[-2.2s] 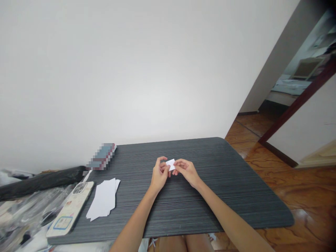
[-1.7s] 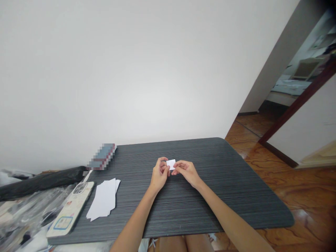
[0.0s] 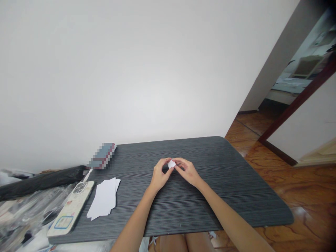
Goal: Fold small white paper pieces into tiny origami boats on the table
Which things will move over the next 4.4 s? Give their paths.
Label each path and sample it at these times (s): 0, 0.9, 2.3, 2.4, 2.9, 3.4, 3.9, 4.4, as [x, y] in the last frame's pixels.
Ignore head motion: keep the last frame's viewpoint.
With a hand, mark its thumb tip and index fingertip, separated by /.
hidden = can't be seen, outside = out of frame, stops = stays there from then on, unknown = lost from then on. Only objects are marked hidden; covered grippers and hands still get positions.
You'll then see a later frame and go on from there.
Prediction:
small folded white paper: [172, 164] [173, 162] [175, 164] [175, 165] [176, 167] [177, 168] stops
left hand: [173, 168]/[173, 160] [173, 169]/[176, 164] [171, 167]/[173, 167] [171, 167]/[173, 167] [173, 168]/[173, 168] [175, 168]/[173, 169] [175, 169]/[174, 168] [174, 170]/[177, 170]
right hand: [175, 167]/[172, 161] [176, 166]/[175, 164] [177, 166]/[178, 164] [177, 165]/[178, 164] [177, 165]/[181, 165] [177, 165]/[182, 166] [178, 166]/[178, 163] [178, 167]/[175, 164]

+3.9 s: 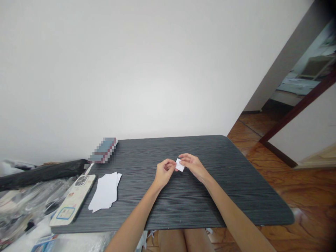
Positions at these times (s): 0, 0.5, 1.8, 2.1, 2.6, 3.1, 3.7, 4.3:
left hand: [177, 165]/[176, 165] [176, 167]/[179, 167] [173, 168]/[177, 165] [173, 166]/[174, 162] [173, 163]/[175, 161] [173, 164]/[176, 161] [173, 164]/[173, 163] [170, 162]/[172, 161]
right hand: [180, 162]/[180, 159] [180, 164]/[177, 161] [181, 167]/[175, 162] [178, 166]/[174, 164] [177, 162]/[175, 162] [180, 163]/[175, 160] [181, 164]/[177, 163] [179, 164]/[176, 163]

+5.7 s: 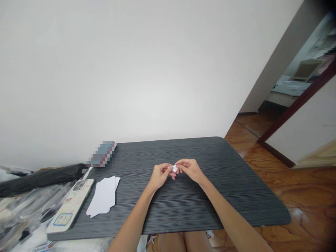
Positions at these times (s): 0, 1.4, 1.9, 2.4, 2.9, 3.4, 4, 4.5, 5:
left hand: [174, 167]/[176, 169] [174, 168]/[174, 175] [175, 169]/[176, 176] [176, 171]/[178, 178] [174, 169]/[176, 173] [174, 165]/[175, 165] stops
right hand: [176, 166]/[175, 166] [179, 163]/[175, 164] [179, 166]/[177, 164] [178, 166]/[177, 166] [176, 165]/[175, 164] [176, 165]/[176, 166] [176, 167]/[176, 168] [176, 167]/[176, 169] [176, 171]/[174, 172]

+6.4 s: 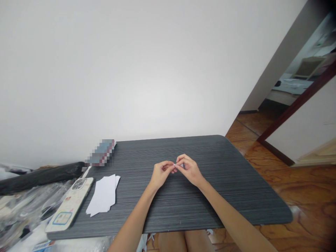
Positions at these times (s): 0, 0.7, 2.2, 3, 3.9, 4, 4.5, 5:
left hand: [176, 166]/[176, 166] [172, 163]/[174, 164] [166, 160]/[168, 169] [177, 169]/[177, 164] [175, 166]/[176, 164] [174, 165]/[175, 164] [173, 164]/[174, 162] [175, 168]/[175, 160]
right hand: [177, 166]/[177, 168] [178, 165]/[175, 163] [180, 167]/[183, 161] [176, 166]/[175, 164] [176, 165]/[173, 161] [177, 165]/[173, 159] [177, 170]/[173, 169] [179, 167]/[173, 166]

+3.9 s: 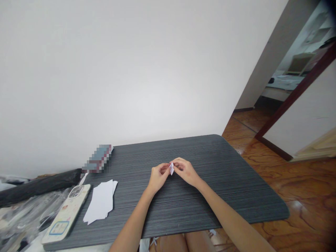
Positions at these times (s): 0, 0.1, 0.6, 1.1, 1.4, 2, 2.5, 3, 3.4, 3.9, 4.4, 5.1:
left hand: [172, 169]/[173, 166] [171, 168]/[172, 166] [169, 167]/[171, 164] [171, 170]/[172, 163] [171, 169]/[170, 162] [168, 166]/[169, 162] [170, 168]/[168, 158] [170, 167]/[169, 160] [170, 169]/[172, 164] [171, 171]/[174, 166] stops
right hand: [172, 167]/[169, 164] [173, 167]/[169, 161] [173, 172]/[169, 172] [175, 169]/[169, 168] [175, 169]/[170, 162] [176, 169]/[168, 166] [173, 166]/[170, 161] [173, 166]/[170, 162] [172, 166]/[169, 164] [173, 168]/[170, 168] stops

